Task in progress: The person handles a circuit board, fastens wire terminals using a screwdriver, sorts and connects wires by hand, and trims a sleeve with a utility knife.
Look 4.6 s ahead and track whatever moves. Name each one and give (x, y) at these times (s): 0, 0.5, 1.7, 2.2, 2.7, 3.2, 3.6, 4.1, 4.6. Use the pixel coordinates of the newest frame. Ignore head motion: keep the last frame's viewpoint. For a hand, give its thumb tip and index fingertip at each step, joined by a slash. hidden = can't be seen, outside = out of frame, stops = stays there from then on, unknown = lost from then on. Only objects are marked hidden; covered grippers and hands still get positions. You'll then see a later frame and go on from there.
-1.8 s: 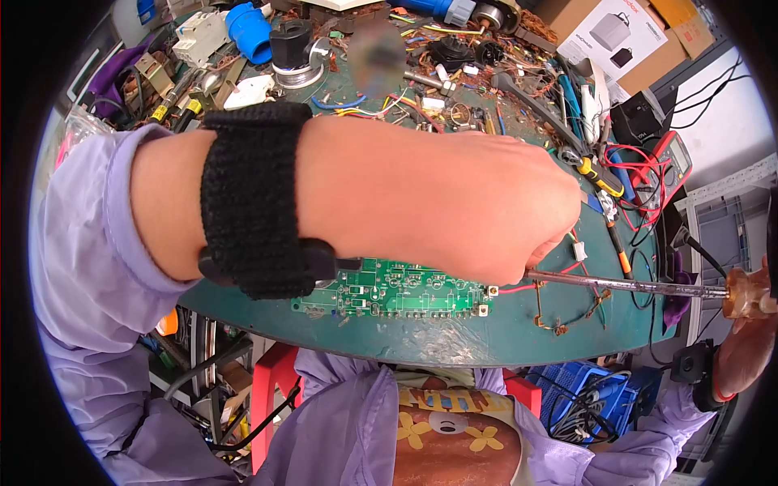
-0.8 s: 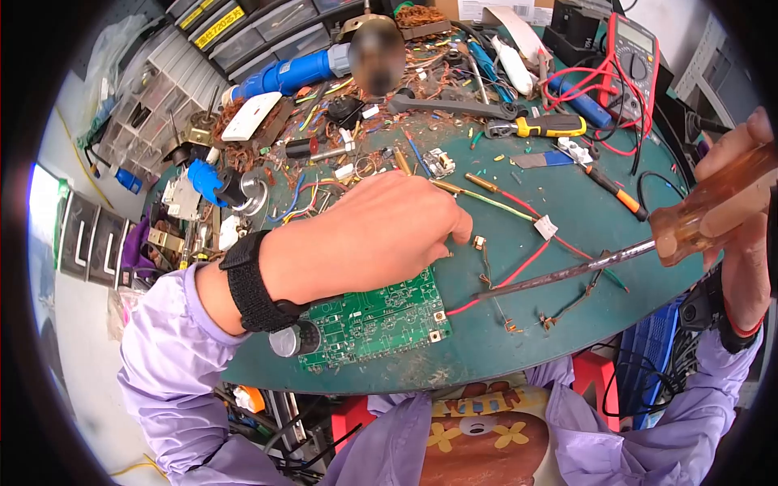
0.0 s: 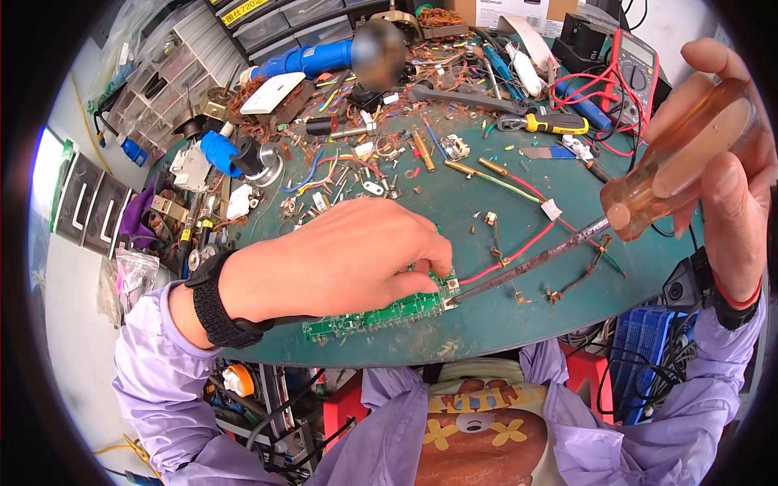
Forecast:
green circuit board: (379, 313) (384, 300) (381, 296) (382, 300) (422, 306) (437, 292) (437, 291) (431, 291) (439, 291)
left hand: (427, 288)/(429, 273) (411, 255)/(419, 243) (442, 250)/(440, 234) (437, 261)/(432, 245) (448, 301)/(442, 286) (439, 296)/(445, 292) (430, 295)/(443, 291) (430, 297)/(441, 289) (433, 301)/(442, 292)

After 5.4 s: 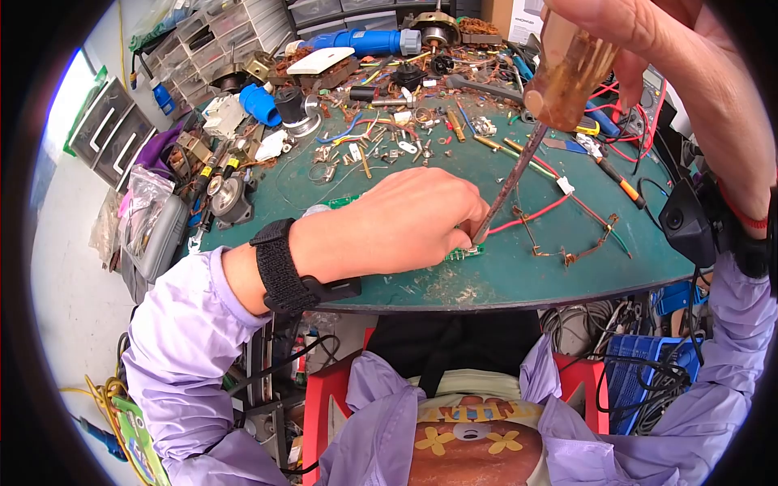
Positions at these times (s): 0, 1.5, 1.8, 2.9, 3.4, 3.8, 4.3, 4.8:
green circuit board: (456, 253) (462, 242) (468, 251) (459, 187) (460, 186) (458, 183) stops

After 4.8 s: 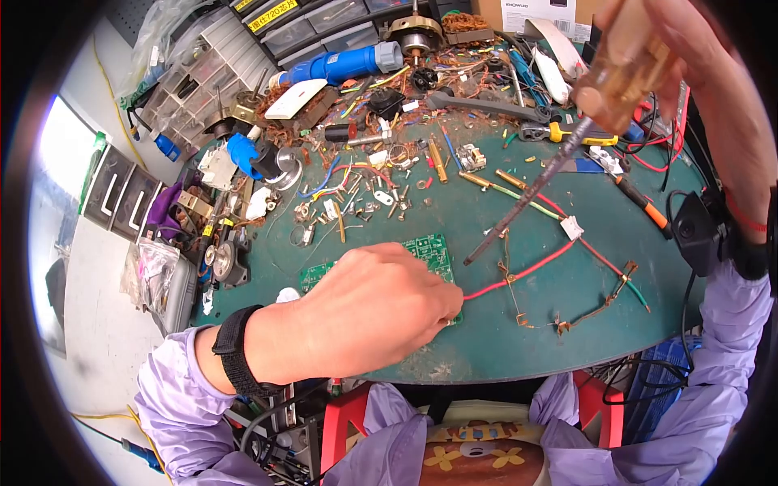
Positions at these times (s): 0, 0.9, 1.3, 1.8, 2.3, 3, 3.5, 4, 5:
green circuit board: (421, 253) (418, 253) (420, 254) (420, 253) (423, 255) (394, 257) (375, 261) (358, 265) (372, 291)
left hand: (427, 324)/(439, 314) (430, 324)/(438, 314) (431, 327)/(440, 317) (427, 326)/(440, 316) (422, 330)/(443, 316) (417, 332)/(438, 316) (416, 337)/(436, 316) (411, 329)/(410, 315) (395, 288)/(394, 279)

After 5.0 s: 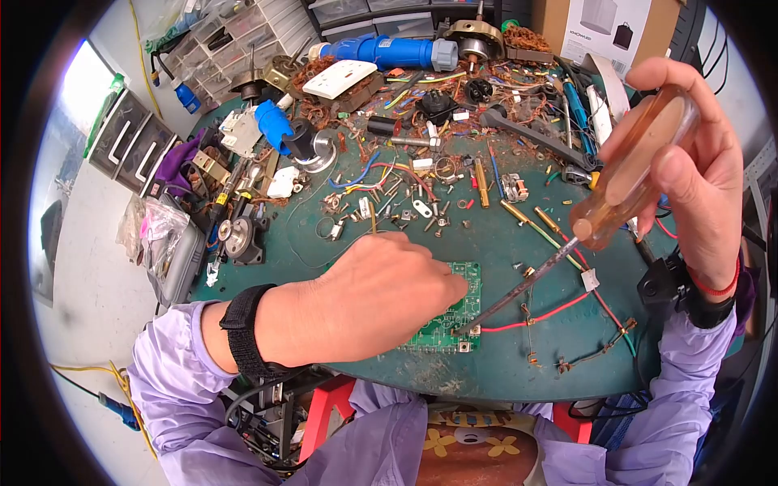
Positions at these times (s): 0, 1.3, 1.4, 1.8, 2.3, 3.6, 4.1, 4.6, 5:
long screwdriver with amber handle: (580, 236) (622, 141) (620, 141) (623, 143) (621, 146) (624, 148) (617, 127) (623, 121) (628, 137)
short red wire: (419, 171) (419, 171) (419, 171) (419, 171) (418, 172) (407, 188) (408, 141) (413, 134) (409, 100)
left hand: (426, 307)/(428, 300) (402, 178)/(403, 172) (392, 183)/(396, 176) (396, 185)/(403, 180) (397, 174)/(407, 171) (392, 183)/(400, 173) (383, 138)/(388, 128) (390, 135)/(394, 125) (384, 97)/(392, 89)
right hand: (666, 148)/(628, 65) (688, 67)/(671, 48) (687, 69)/(672, 47) (693, 69)/(675, 47) (689, 71)/(671, 49) (690, 74)/(673, 51) (685, 60)/(669, 29) (686, 59)/(671, 26) (687, 65)/(671, 43)

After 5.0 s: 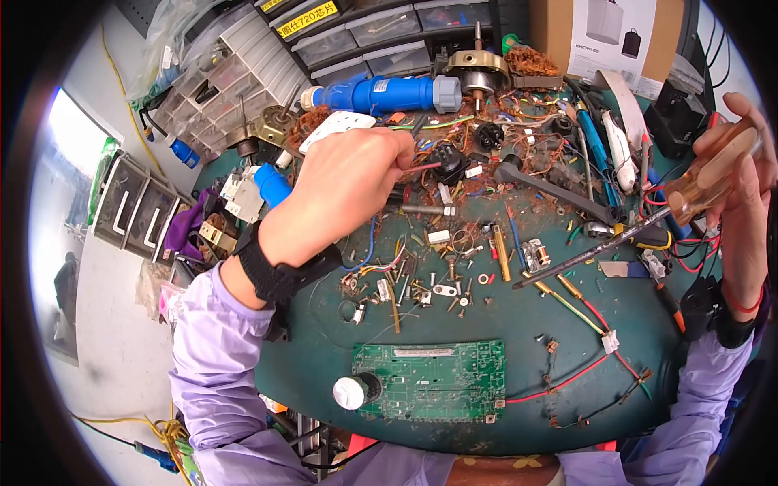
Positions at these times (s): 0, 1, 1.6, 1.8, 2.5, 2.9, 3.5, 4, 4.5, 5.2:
long screwdriver with amber handle: (659, 215) (656, 219) (662, 219) (665, 218) (656, 214) (669, 196) (648, 209) (601, 248) (615, 258) (614, 259)
short red wire: (416, 169) (448, 172) stops
small multicolored wire bundle: (396, 255) (392, 261) (391, 250) (391, 250) (390, 246) (392, 242) (421, 211) (425, 195) (497, 222) (583, 234)
left hand: (388, 172)/(395, 161) (366, 265)/(369, 254) (367, 229)/(369, 222) (369, 230)/(371, 218) (372, 263)/(370, 255) (379, 252)/(377, 241) (415, 223)/(409, 224) (415, 208)/(412, 208) (483, 236)/(479, 230) (576, 243)/(573, 235)
right hand: (733, 139)/(708, 87) (734, 135)/(711, 90) (743, 150)/(724, 89) (743, 152)/(722, 89) (729, 150)/(704, 98) (731, 139)/(714, 94) (685, 218)/(688, 175) (646, 280)/(650, 251) (616, 259)/(621, 227) (610, 249)/(598, 230)

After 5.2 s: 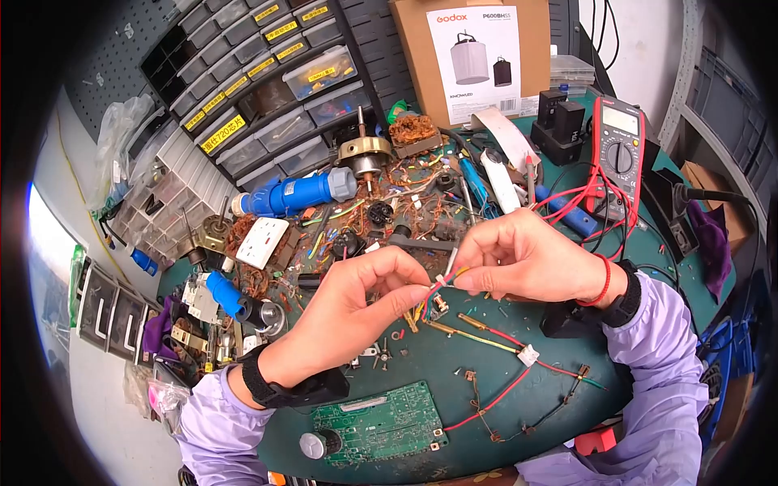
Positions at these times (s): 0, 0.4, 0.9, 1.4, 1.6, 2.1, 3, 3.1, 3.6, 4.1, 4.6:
small multicolored wire bundle: (439, 282) (421, 288) (412, 291) (425, 296) (443, 304) (428, 296) (431, 299) (436, 297) (439, 276) (442, 286) (442, 285)
left hand: (425, 293)/(425, 287) (407, 302)/(403, 292) (393, 305)/(390, 297) (406, 311)/(403, 300) (419, 319)/(418, 308) (415, 314)/(419, 292) (423, 314)/(429, 293) (431, 314)/(435, 288) (423, 304)/(422, 289) (421, 303)/(424, 296) (428, 299)/(432, 288)
right hand: (461, 287)/(452, 275) (477, 253)/(480, 254) (489, 229)/(500, 231) (473, 268)/(464, 245) (463, 297)/(450, 274) (468, 293)/(461, 288) (452, 303)/(448, 287) (455, 295)/(453, 286) (457, 270)/(453, 277) (455, 288)/(453, 286) (454, 284)/(448, 288)

